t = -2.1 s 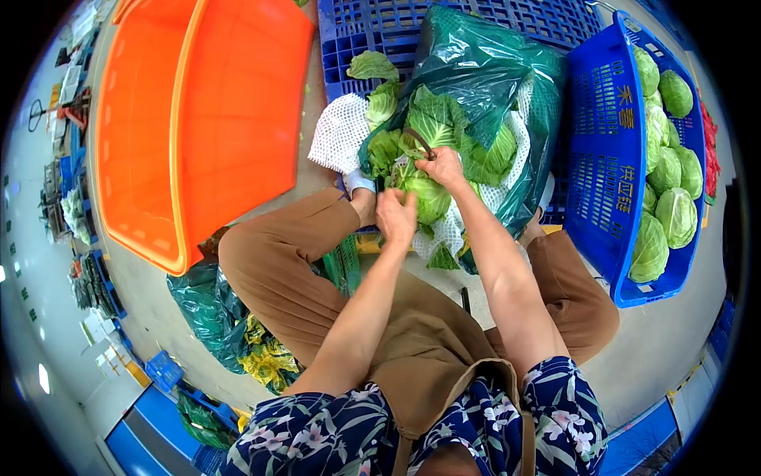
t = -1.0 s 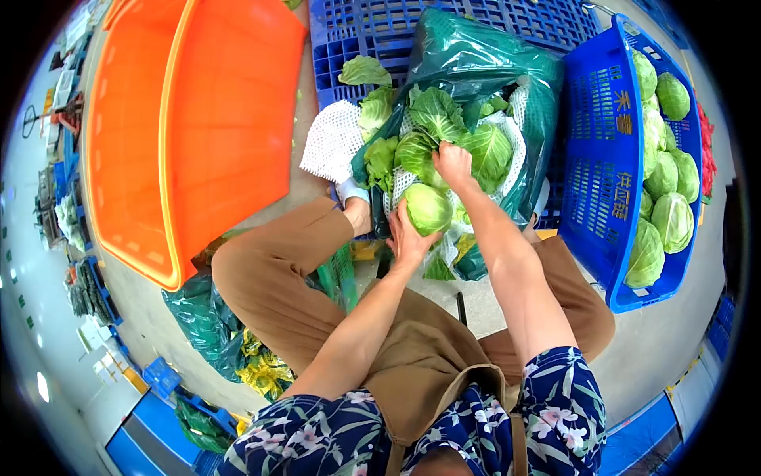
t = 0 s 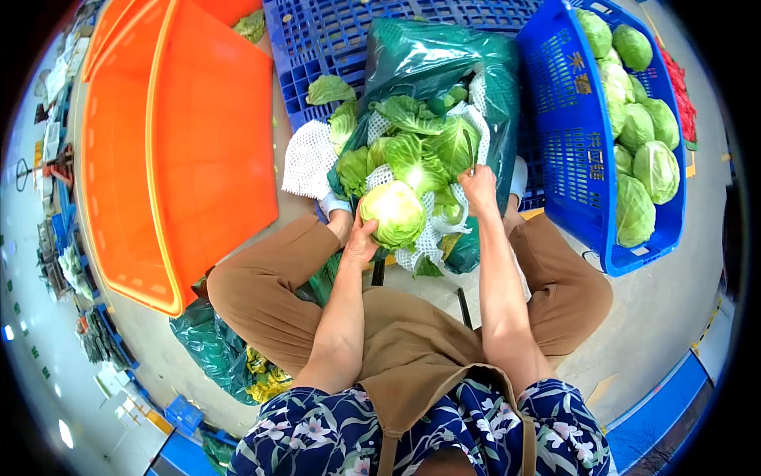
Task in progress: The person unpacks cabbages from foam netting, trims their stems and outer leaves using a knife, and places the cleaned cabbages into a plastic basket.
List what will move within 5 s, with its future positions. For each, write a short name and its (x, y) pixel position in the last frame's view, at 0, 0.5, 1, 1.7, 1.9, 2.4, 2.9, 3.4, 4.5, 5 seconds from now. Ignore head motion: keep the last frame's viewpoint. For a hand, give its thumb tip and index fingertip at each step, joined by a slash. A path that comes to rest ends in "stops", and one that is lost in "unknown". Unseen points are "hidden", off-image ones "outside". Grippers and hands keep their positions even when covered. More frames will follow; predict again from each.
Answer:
curved knife with wooden handle: (473, 167) (509, 200) (523, 180) (518, 119) (514, 119) (460, 139) (465, 140) (452, 149) (447, 180) (450, 157)
green cabbage: (394, 214) (515, 135) (669, 103) (645, 76) stops
green cabbage: hidden hidden hidden (496, 102) (493, 102) (426, 171) (424, 170) (421, 176) (418, 156) (412, 152)
white foam net: hidden hidden hidden (496, 102) (491, 103) (428, 148) (425, 151) (416, 158) (417, 190) (412, 187)
left hand: (375, 222)/(372, 198) (500, 127)/(523, 127) (495, 113)/(495, 107) (493, 69)/(485, 78) (493, 76)/(475, 75) (408, 130)/(407, 142) (429, 188)/(399, 153) (416, 192)/(421, 187) (430, 162)/(415, 127) (422, 172)/(398, 123)
right hand: (461, 173)/(469, 172) (491, 191)/(494, 192) (501, 179)/(503, 174) (505, 120)/(505, 119) (497, 123)/(496, 115) (453, 153)/(464, 155) (453, 151)/(458, 153) (445, 156)/(453, 159) (438, 185)/(450, 171) (439, 170)/(445, 165)

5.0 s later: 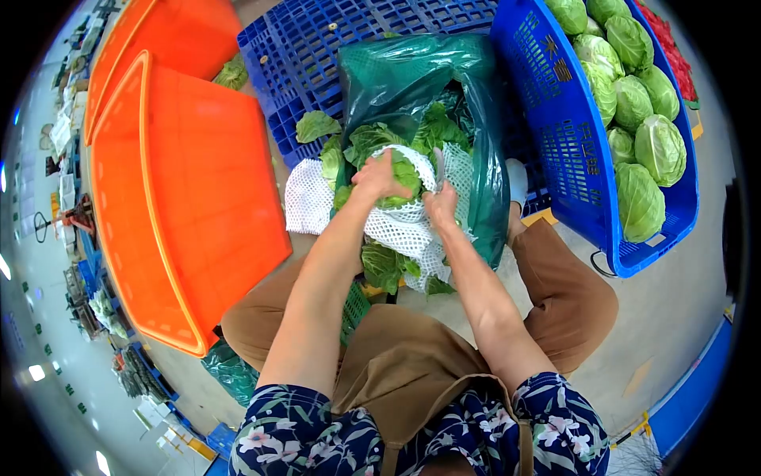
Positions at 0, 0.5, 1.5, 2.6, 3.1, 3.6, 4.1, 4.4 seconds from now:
curved knife with wooden handle: (439, 176) (425, 166) (409, 159) (442, 173) (403, 236) (403, 226) (397, 228) (400, 220)
green cabbage: (398, 180) (377, 204) (380, 205) (377, 231) (381, 229) (382, 226) (377, 227) (374, 226)
white foam net: (407, 212) (399, 171) (397, 179) stops
left hand: (408, 199)/(380, 152) (380, 230)/(359, 193) (385, 226)/(359, 193) (387, 243)/(352, 212) (391, 245)/(354, 214) (395, 239)/(361, 210) (387, 238)/(356, 208) (382, 230)/(351, 202)
right hand: (429, 192)/(436, 186) (414, 185)/(428, 172) (406, 168)/(416, 168) (430, 177)/(447, 173) (408, 248)/(412, 240) (406, 238)/(412, 231) (404, 247)/(408, 239) (407, 228)/(407, 226)

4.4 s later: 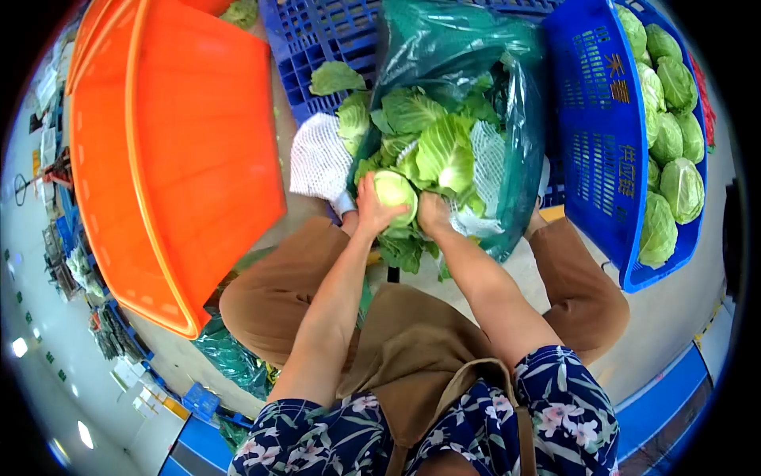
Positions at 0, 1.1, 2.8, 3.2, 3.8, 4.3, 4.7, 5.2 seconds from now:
curved knife with wooden handle: (419, 194) (524, 276) (506, 51) (498, 52) (497, 87) (511, 107) (430, 174) (493, 168)
green cabbage: (392, 198) (472, 188) (636, 49) stops
green cabbage: hidden hidden (476, 38) (476, 33) (481, 59) (486, 95) (432, 136) (443, 149)
white foam net: hidden hidden (468, 45) (467, 42) (460, 67) (450, 99) (392, 149) (404, 136)
green plastic bag: (458, 45) (458, 45) (470, 19) (464, 13) (458, 57) (462, 41) stops
left hand: (405, 205)/(374, 170) (472, 259)/(497, 243) (469, 19)/(462, 15) (486, 12)/(463, 4) (457, 84)/(455, 70) (452, 140)/(458, 118) (391, 171)/(390, 170) (407, 171)/(391, 132)
right hand: (426, 204)/(425, 202) (554, 259)/(532, 223) (487, 58)/(489, 59) (480, 52)/(485, 51) (474, 76)/(475, 78) (486, 125)/(480, 111) (439, 197)/(431, 178) (473, 175)/(484, 144)

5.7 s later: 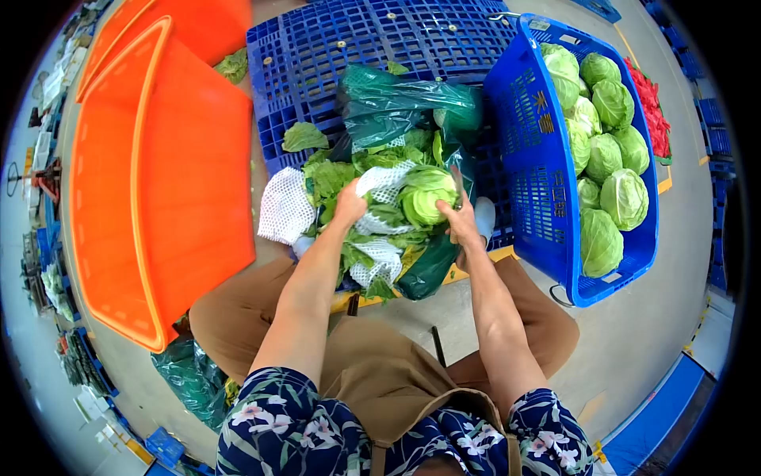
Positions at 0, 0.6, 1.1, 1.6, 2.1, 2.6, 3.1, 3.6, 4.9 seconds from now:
curved knife with wooden handle: (459, 196) (480, 211) (468, 240) (419, 254) (404, 242) (400, 230) (403, 224) (412, 229) (389, 208)
green cabbage: (428, 196) (453, 192) (433, 238) (377, 254) (376, 245) (381, 234) (380, 228) (377, 239) (381, 252)
white foam net: (383, 188) (370, 185) (360, 145) stops
left hand: (365, 195)/(366, 177) (415, 211)/(409, 173) (423, 217)/(423, 189) (360, 179)/(344, 164) (382, 271)/(351, 225) (395, 254)/(358, 209) (394, 241)/(362, 199) (379, 262)/(358, 214) (393, 272)/(367, 222)
right hand: (437, 203)/(450, 189) (476, 205)/(466, 201) (463, 242)/(446, 231) (408, 260)/(400, 254) (403, 250)/(411, 239) (408, 250)/(414, 242) (411, 240)/(414, 237) (408, 242)/(415, 239) (376, 229)/(396, 223)

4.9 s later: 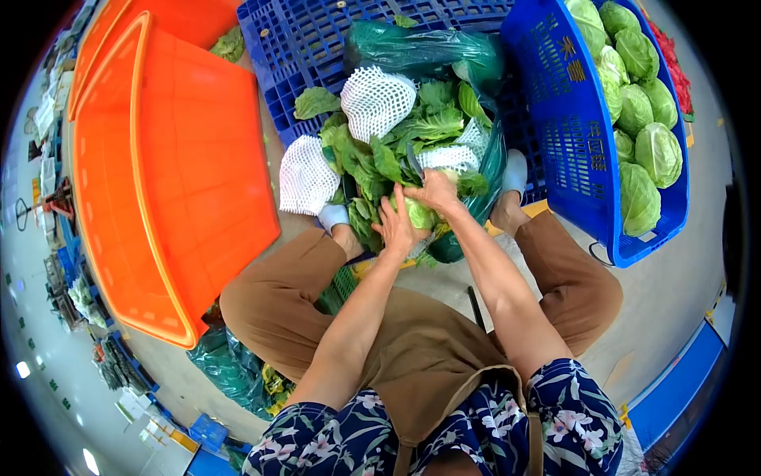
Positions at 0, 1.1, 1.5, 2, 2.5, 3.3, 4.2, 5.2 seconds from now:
curved knife with wooden handle: (417, 167) (430, 172) (434, 159) (464, 238) (502, 281) (496, 193) (469, 258) (474, 135)
green cabbage: (414, 214) (427, 217) (410, 210) (408, 221) (398, 265) (370, 261) (386, 266) (444, 280)
left hand: (428, 234)/(395, 184) (437, 240)/(418, 203) (416, 225)/(393, 191) (357, 243)/(409, 198) (324, 295)/(388, 227) (297, 282)/(355, 227) (312, 263)/(371, 221) (406, 249)/(442, 241)
right hand: (406, 190)/(426, 182) (441, 191)/(438, 178) (433, 179)/(433, 170) (462, 208)/(443, 219) (461, 338)/(470, 255) (461, 228)/(482, 185) (438, 289)/(449, 268) (444, 119)/(447, 119)

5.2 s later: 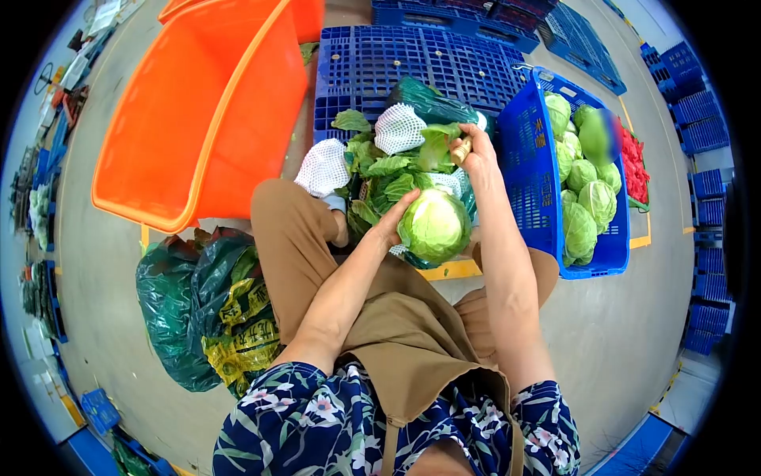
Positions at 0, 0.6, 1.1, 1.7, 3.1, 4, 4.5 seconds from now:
curved knife with wooden handle: (471, 137) (451, 237) (453, 244) (453, 246) (571, 185) (462, 98) (439, 89)
green cabbage: (434, 225) (431, 208) (453, 206) (439, 203) (582, 156) (583, 126) (583, 126)
left hand: (417, 188)/(437, 199) (412, 173)/(425, 185) (479, 207)/(482, 195) (445, 141)/(450, 143) (440, 198)/(434, 198) (428, 121)/(431, 115) (408, 75)/(396, 82)
right hand: (458, 123)/(459, 126) (472, 208)/(444, 203) (492, 224)/(467, 199) (492, 222)/(465, 199) (586, 179)/(584, 165) (450, 97)/(456, 91) (433, 98)/(431, 88)

